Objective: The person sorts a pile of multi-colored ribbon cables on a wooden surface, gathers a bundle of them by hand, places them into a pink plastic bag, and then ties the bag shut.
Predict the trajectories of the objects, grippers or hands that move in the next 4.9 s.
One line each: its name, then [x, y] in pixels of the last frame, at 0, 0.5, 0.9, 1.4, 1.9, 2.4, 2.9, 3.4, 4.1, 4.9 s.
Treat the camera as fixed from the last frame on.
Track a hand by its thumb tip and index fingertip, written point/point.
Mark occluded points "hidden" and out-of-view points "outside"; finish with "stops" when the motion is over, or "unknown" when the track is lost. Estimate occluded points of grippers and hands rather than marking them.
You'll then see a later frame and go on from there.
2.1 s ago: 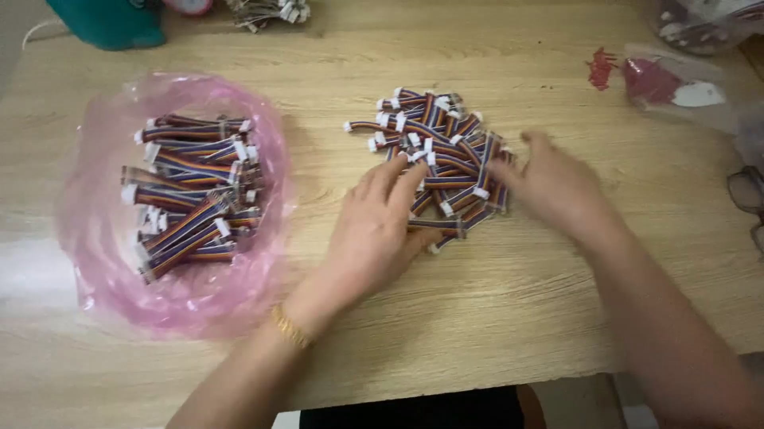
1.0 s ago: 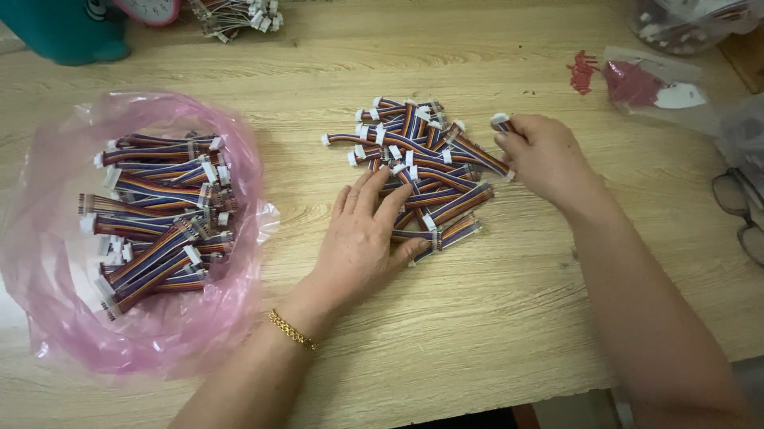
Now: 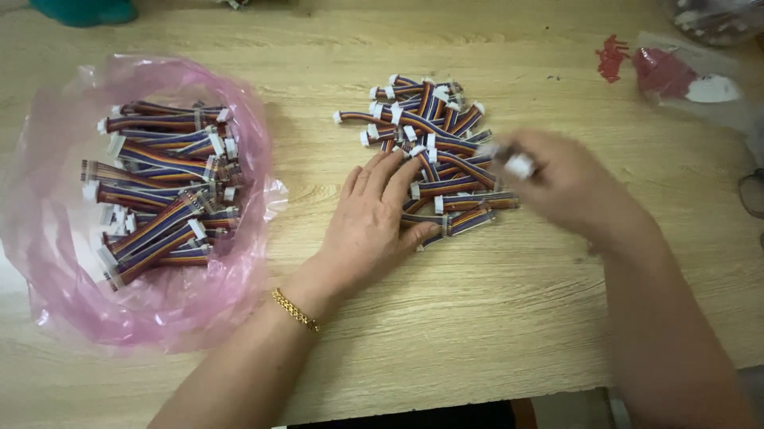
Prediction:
bundle of ribbon cables: [516, 163] [424, 221] [457, 188] [439, 242] [419, 248] [423, 234] [107, 173] [93, 190] hidden hidden
bundle of ribbon cables: hidden hidden hidden hidden hidden hidden hidden hidden [463, 214] [479, 127]
left hand: [435, 228]/[417, 159] [371, 160]/[367, 129] [361, 151]/[363, 127] [365, 153]/[365, 130] [364, 153]/[364, 124] [12, 273]/outside [57, 223]/[32, 186] [61, 223]/[32, 164] [401, 239]/[390, 206] [390, 216]/[385, 201]
right hand: [494, 171]/[488, 170] [418, 235]/[417, 208] [449, 206]/[445, 178] [439, 259]/[441, 240] [421, 270]/[407, 237] [389, 243]/[382, 251] [140, 177]/[143, 153] [127, 221]/[74, 138] [457, 227]/[463, 219] [473, 151]/[485, 137]

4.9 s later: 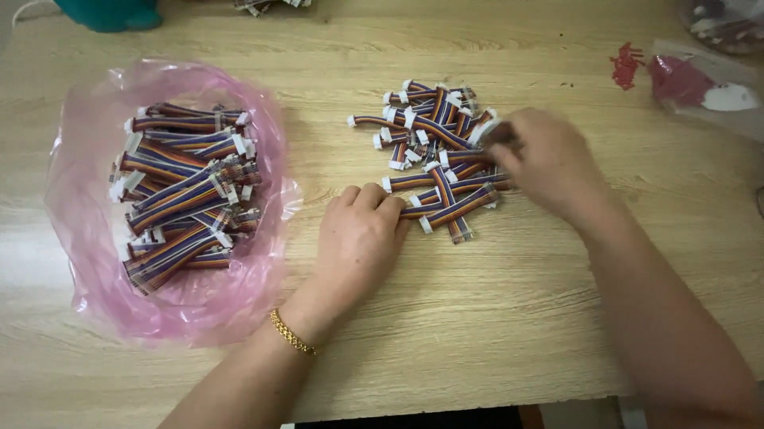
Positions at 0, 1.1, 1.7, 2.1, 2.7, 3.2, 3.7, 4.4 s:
bundle of ribbon cables: [494, 135] [461, 169] [528, 122] [492, 158] [472, 185] [442, 213] [451, 222] [135, 157]
left hand: [403, 222]/[399, 208] [402, 222]/[395, 210] [404, 220]/[393, 218] [402, 226]/[397, 215] [407, 225]/[401, 216] [417, 220]/[412, 218] [452, 290]/[439, 171] [85, 182]/[43, 131]
right hand: [488, 158]/[500, 145] [441, 184]/[466, 184] [513, 130]/[509, 138] [501, 166]/[488, 147] [484, 189]/[483, 179] [451, 233]/[442, 216] [429, 248]/[417, 185] [184, 163]/[149, 138]

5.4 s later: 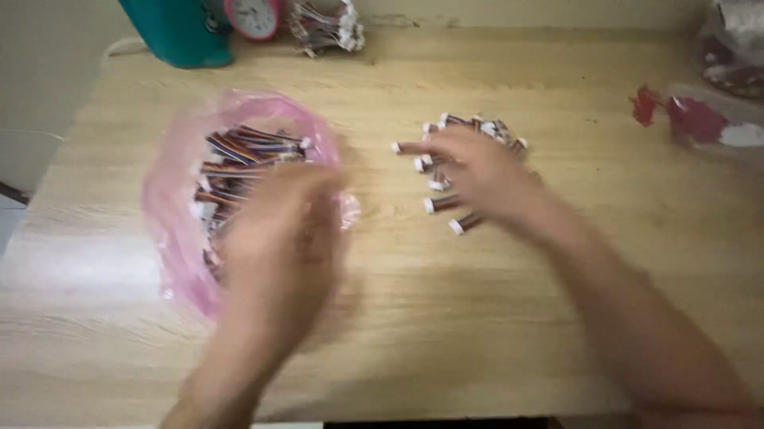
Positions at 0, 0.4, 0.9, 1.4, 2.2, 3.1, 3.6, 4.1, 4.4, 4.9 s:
bundle of ribbon cables: hidden [492, 199] [507, 192] [500, 216] [539, 234] [559, 289] [745, 195] [577, 263] [588, 231] [587, 121]
left hand: [327, 196]/[343, 180] [439, 200]/[445, 181] [437, 206]/[441, 201] [437, 206]/[442, 202] [438, 205]/[447, 201] [454, 206]/[470, 192] [545, 216]/[533, 214] [514, 183]/[522, 172] [476, 228]/[476, 190] [443, 210]/[437, 189]
right hand: [433, 156]/[396, 152] [494, 212]/[488, 187] [508, 190]/[498, 187] [500, 218]/[499, 210] [544, 244]/[520, 223] [584, 295]/[559, 284] [724, 189]/[701, 210] [579, 245]/[554, 229] [575, 231]/[558, 201] [589, 138]/[568, 138]

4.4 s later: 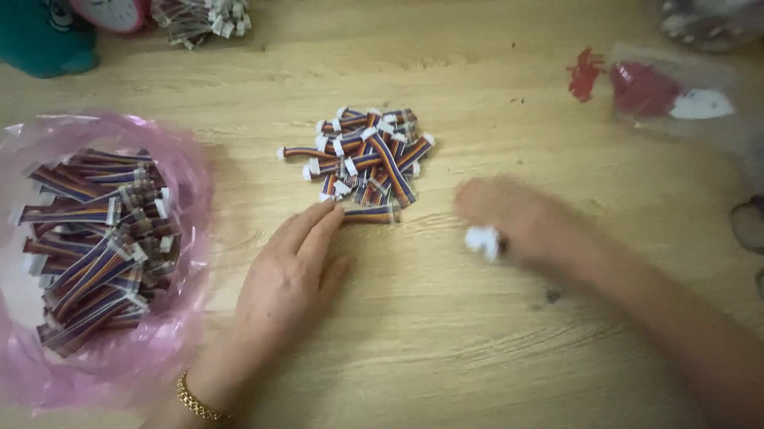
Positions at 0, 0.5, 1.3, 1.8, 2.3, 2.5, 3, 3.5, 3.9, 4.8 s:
bundle of ribbon cables: [487, 242] [484, 108] [413, 208] [513, 119] [576, 37] [421, 176] [295, 238] [0, 229] [8, 236] hidden
small red plastic piece: hidden hidden hidden hidden [526, 74] [510, 78] hidden hidden hidden hidden
left hand: [345, 253]/[339, 209] [331, 225]/[325, 199] [323, 225]/[326, 222] [327, 232]/[328, 230] [308, 239]/[315, 218] [316, 233]/[308, 195] [276, 281]/[250, 223] outside outside [353, 221]/[332, 165]
right hand: [473, 243]/[454, 208] [486, 128]/[468, 129] [418, 221]/[413, 206] [518, 129]/[512, 111] [546, 53]/[542, 60] [394, 195]/[405, 204] [315, 244]/[296, 227] outside/[16, 209] [28, 248]/outside [390, 178]/[382, 168]

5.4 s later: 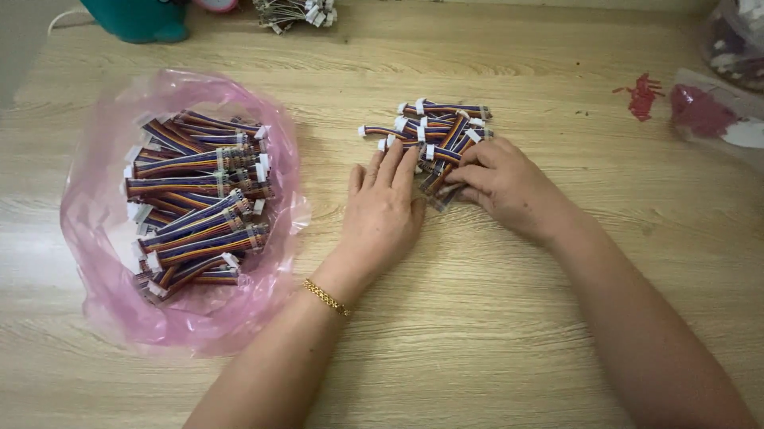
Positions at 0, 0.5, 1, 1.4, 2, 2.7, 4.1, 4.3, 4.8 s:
bundle of ribbon cables: [456, 181] [486, 146] [456, 156] [454, 153] [448, 145] [461, 136] [463, 125] [483, 103] [461, 125]
right hand: [456, 192]/[449, 174] [477, 153]/[486, 139] [458, 171]/[458, 152] [466, 147]/[446, 135] [471, 168]/[460, 149] [466, 159]/[472, 128] [454, 150]/[467, 140] [466, 123]/[486, 111] [461, 146]/[465, 132]

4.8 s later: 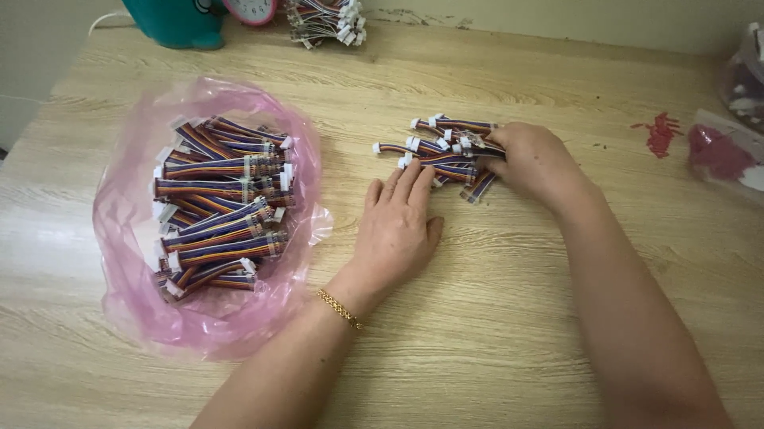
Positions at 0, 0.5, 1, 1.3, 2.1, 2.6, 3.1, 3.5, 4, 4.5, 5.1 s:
bundle of ribbon cables: [482, 148] [473, 129] [475, 123] [509, 98] [474, 173] [484, 156] [189, 178] [173, 195] [165, 190] [204, 200] [214, 193]
left hand: [438, 226]/[429, 170] [437, 226]/[430, 170] [437, 225]/[429, 171] [437, 226]/[431, 172] [436, 222]/[429, 167] [350, 182]/[352, 98] [112, 174]/[80, 133] [93, 162]/[62, 116] [111, 164]/[84, 130] [140, 188]/[137, 154] [167, 205]/[145, 174]
right hand: [482, 169]/[485, 155] [475, 152]/[480, 142] [473, 159]/[488, 146] [489, 116]/[501, 108] [465, 201]/[477, 173] [463, 185]/[482, 171] [216, 194]/[206, 182] [175, 244]/[156, 146] [159, 254]/[134, 166] [207, 268]/[237, 177] [351, 199]/[375, 116]

